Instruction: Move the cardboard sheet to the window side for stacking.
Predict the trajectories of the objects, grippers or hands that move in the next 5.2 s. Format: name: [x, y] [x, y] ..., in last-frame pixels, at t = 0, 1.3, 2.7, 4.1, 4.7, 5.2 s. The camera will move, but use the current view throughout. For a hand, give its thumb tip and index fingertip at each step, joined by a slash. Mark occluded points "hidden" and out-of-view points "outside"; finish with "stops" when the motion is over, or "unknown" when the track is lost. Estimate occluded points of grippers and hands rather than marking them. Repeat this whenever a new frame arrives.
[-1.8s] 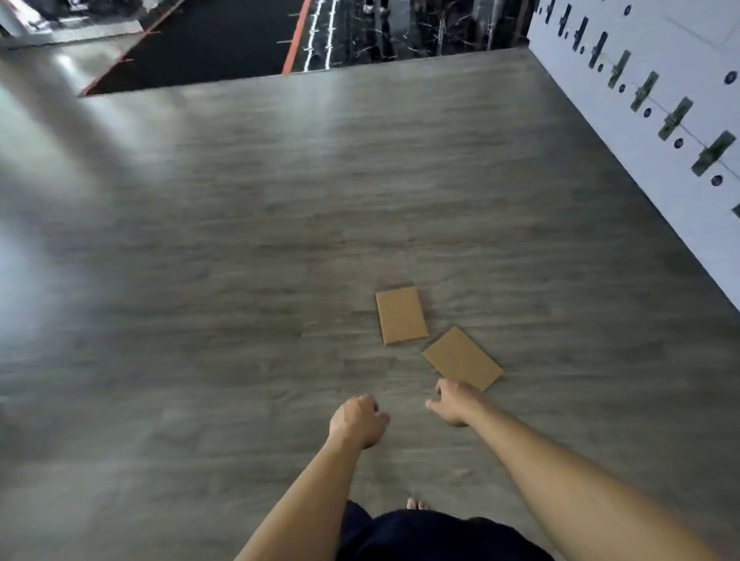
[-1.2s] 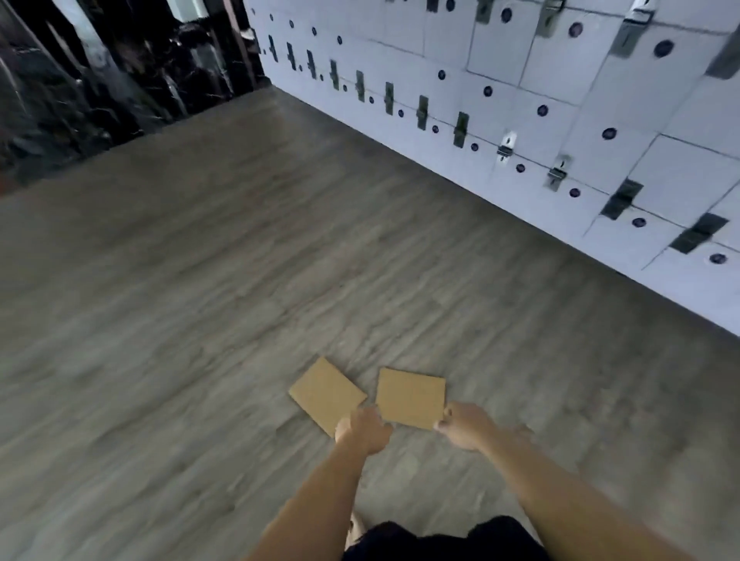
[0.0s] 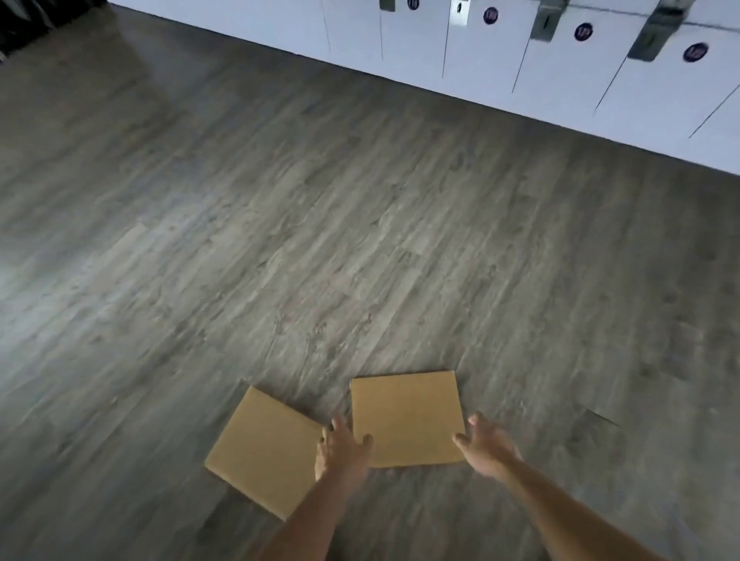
brown cardboard sheet: [408, 419] [471, 369] hidden hidden hidden hidden
left hand: [368, 433]/[343, 421] [401, 350]/[376, 340] unknown
right hand: [455, 431]/[471, 418] [547, 373]/[570, 374] unknown

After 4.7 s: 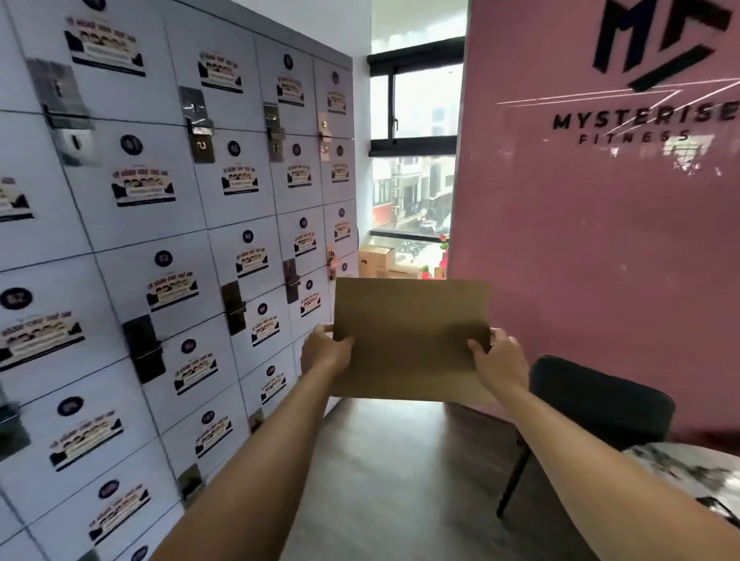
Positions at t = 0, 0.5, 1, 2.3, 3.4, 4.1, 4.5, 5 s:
brown cardboard sheet: [410, 339] [385, 268] [373, 246] [405, 222] [410, 241] [409, 259] stops
left hand: [348, 330]/[335, 324] [348, 266]/[338, 263] [345, 240]/[341, 239] [389, 222]/[385, 222] [397, 238]/[395, 239] [399, 255]/[394, 258] [401, 263]/[394, 263] [400, 265]/[401, 262]
right hand: [469, 336]/[482, 332] [423, 266]/[431, 267] [403, 241]/[410, 243] [421, 220]/[427, 222] [422, 239]/[426, 242] [420, 259]/[423, 262] [417, 266]/[422, 269] [414, 266]/[420, 268]

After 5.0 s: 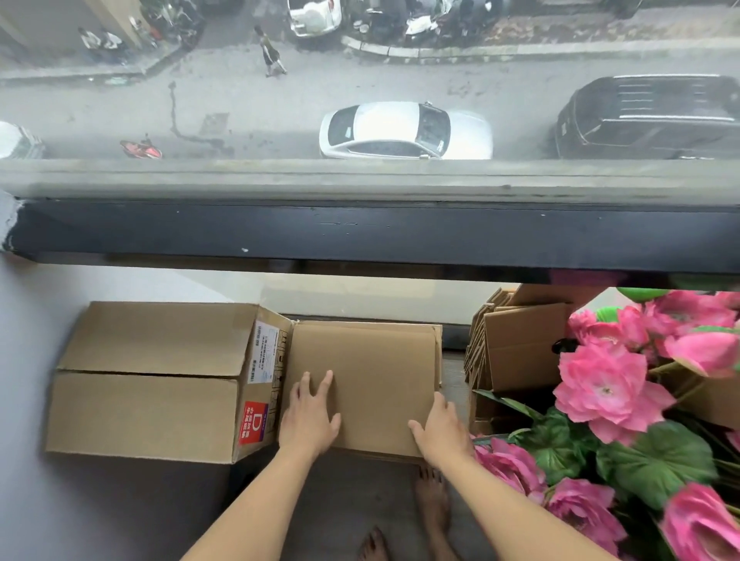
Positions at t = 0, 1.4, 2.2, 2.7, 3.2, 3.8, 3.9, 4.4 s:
left hand: [337, 412]/[327, 368] outside unknown
right hand: [413, 416]/[438, 393] outside unknown

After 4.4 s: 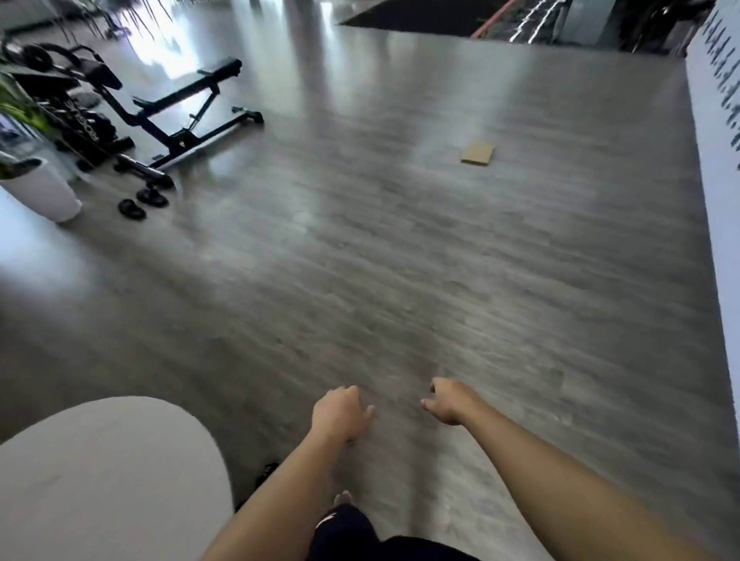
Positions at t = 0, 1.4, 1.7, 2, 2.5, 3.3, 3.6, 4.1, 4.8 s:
left hand: [371, 399]/[354, 397] [394, 143]/[387, 149] [385, 111]/[380, 118] [385, 95]/[382, 100] [396, 69]/[393, 74] [421, 44]/[421, 49] [438, 42]/[437, 47] [468, 37]/[467, 42] [493, 47]/[494, 51]
right hand: [419, 393]/[433, 387] [414, 144]/[421, 148] [403, 116]/[410, 121] [401, 103]/[407, 109] [414, 77]/[420, 81] [434, 52]/[439, 58] [448, 52]/[452, 58] [475, 46]/[478, 55] [489, 54]/[491, 62]

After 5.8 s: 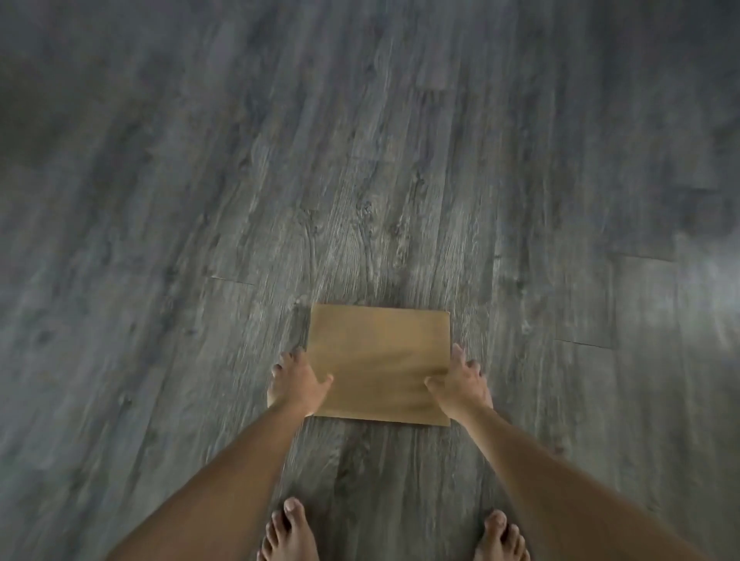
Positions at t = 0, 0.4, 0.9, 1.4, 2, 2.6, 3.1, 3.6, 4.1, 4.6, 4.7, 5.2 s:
brown cardboard sheet: [378, 364] [383, 370] [466, 359] hidden hidden hidden hidden hidden hidden hidden hidden hidden
left hand: [331, 372]/[296, 350] [342, 375]/[302, 353] [378, 354]/[339, 336] unknown
right hand: [428, 377]/[457, 344] [427, 375]/[463, 366] [550, 371]/[601, 363] unknown

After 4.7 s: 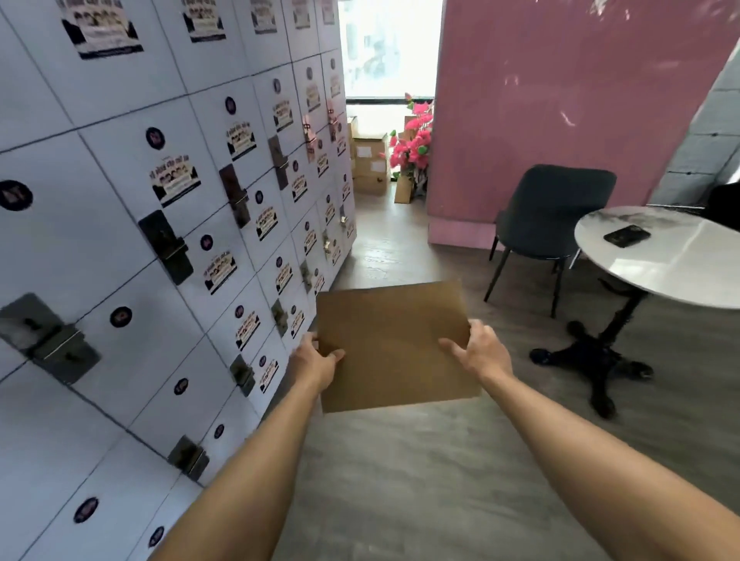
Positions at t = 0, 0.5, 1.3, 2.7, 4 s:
brown cardboard sheet: [394, 346] [423, 165] [377, 91] [386, 89] [374, 107]
left hand: [340, 349]/[318, 336] [375, 159]/[360, 152] [351, 88]/[342, 85] [370, 86]/[364, 84] [362, 104]/[357, 105]
right hand: [441, 336]/[467, 329] [454, 152]/[476, 147] [403, 84]/[415, 82] [399, 85]/[407, 86] [384, 103]/[390, 107]

